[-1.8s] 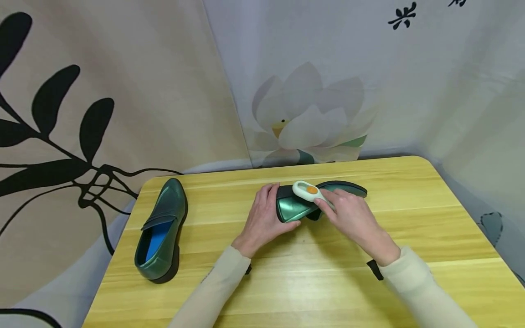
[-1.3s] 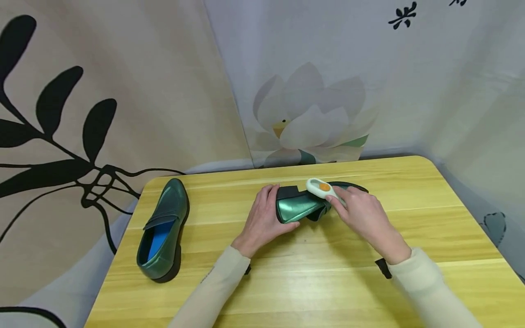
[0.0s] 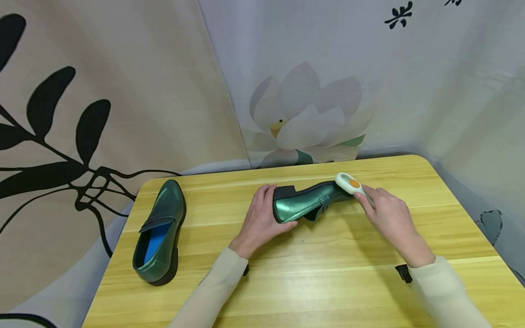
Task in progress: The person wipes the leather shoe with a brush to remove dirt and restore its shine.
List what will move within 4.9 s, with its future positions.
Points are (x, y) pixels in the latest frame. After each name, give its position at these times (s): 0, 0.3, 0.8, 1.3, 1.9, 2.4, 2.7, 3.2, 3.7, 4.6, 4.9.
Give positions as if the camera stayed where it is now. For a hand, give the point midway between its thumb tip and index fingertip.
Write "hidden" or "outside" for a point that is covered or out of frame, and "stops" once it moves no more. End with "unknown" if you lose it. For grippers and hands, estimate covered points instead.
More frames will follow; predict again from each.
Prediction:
white and orange shoe brush: (354, 186) (356, 185) (367, 187) (365, 187) (346, 187) (319, 195) (304, 203) (310, 197) (314, 195) (328, 190) (331, 188)
right hand: (353, 191) (354, 192) (364, 193) (361, 193) (345, 191) (322, 200) (306, 208) (310, 204) (313, 203) (328, 196) (333, 193)

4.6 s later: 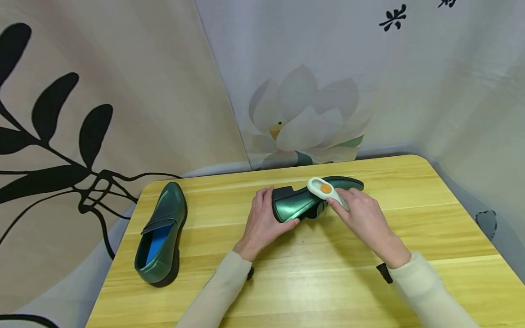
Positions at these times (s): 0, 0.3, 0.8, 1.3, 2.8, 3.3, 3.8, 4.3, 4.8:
white and orange shoe brush: (326, 190) (330, 189) (339, 184) (361, 180) (361, 180) (357, 181) (368, 179) (369, 179) (329, 187)
right hand: (327, 196) (331, 193) (340, 190) (359, 186) (360, 186) (355, 187) (364, 186) (365, 186) (331, 191)

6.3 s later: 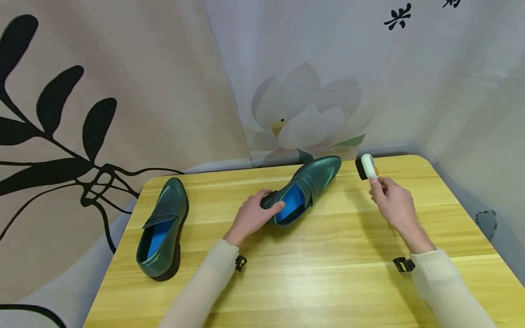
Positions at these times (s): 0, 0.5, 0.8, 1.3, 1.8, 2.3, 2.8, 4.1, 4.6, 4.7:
green leather loafer: (303, 189) (293, 192) (291, 195) (296, 189) (294, 192) (280, 193) (237, 202) (228, 201) stops
white and orange shoe brush: (370, 169) (368, 173) (367, 174) (363, 177) (360, 178) (358, 177) (354, 178) stops
left hand: (272, 197) (266, 202) (267, 204) (294, 188) (288, 190) (270, 191) (228, 198) (205, 188) (157, 221) (157, 223)
right hand: (368, 180) (367, 183) (367, 184) (363, 187) (359, 187) (357, 188) stops

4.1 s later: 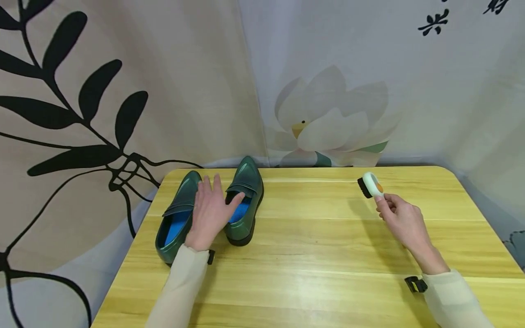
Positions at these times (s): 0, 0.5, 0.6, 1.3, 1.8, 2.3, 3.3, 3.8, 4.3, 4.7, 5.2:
green leather loafer: (179, 216) (179, 216) (185, 215) (183, 208) (186, 170) (270, 172) (337, 220) (336, 216) (334, 215) (332, 212) (335, 207)
white and orange shoe brush: (375, 188) (374, 186) (374, 187) (375, 187) (381, 183) (396, 181) (382, 205) (370, 207) (366, 202) (359, 200) (317, 231)
left hand: (224, 184) (176, 211) (176, 213) (170, 208) (172, 177) (254, 173) (327, 209) (316, 203) (302, 205) (300, 201) (303, 200)
right hand: (373, 197) (373, 196) (373, 196) (374, 197) (381, 194) (395, 193) (370, 207) (361, 212) (358, 209) (354, 200) (314, 230)

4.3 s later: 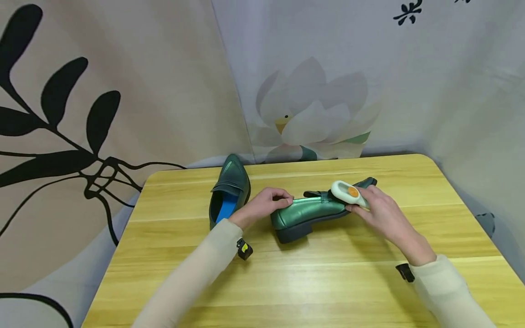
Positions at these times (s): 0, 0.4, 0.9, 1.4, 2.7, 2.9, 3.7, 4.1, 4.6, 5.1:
white and orange shoe brush: (351, 194) (344, 192) (305, 226) (312, 222) (299, 219) (306, 200) (306, 210) (321, 206) (319, 216) (325, 214)
right hand: (344, 201) (340, 192) (301, 225) (310, 222) (297, 216) (302, 205) (304, 210) (317, 206) (319, 221) (324, 219)

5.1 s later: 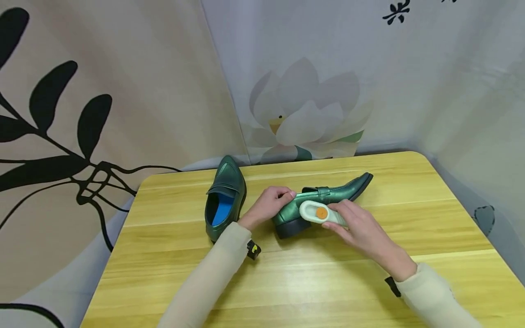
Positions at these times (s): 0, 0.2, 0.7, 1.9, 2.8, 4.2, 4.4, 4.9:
white and orange shoe brush: (321, 213) (305, 220) (330, 198) (341, 198) (331, 208) (381, 180) (365, 190) (382, 172)
right hand: (320, 218) (305, 221) (328, 205) (336, 203) (331, 206) (375, 184) (364, 192) (380, 176)

